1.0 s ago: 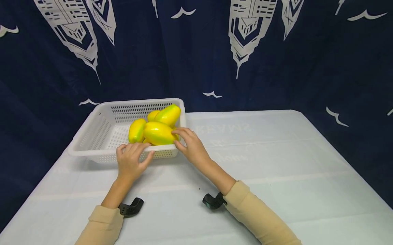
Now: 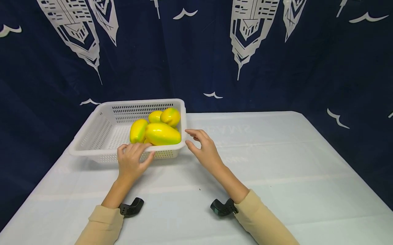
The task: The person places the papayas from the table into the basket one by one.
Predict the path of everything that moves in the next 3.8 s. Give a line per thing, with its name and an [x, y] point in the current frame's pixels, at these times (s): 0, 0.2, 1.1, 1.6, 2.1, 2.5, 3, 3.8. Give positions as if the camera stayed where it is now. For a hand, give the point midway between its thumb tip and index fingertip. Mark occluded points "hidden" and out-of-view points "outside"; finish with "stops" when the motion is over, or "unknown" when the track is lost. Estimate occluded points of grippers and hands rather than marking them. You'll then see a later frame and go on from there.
right hand: [190, 137] [194, 134] [217, 132] [231, 135] [246, 136] [250, 133] [251, 133] unknown

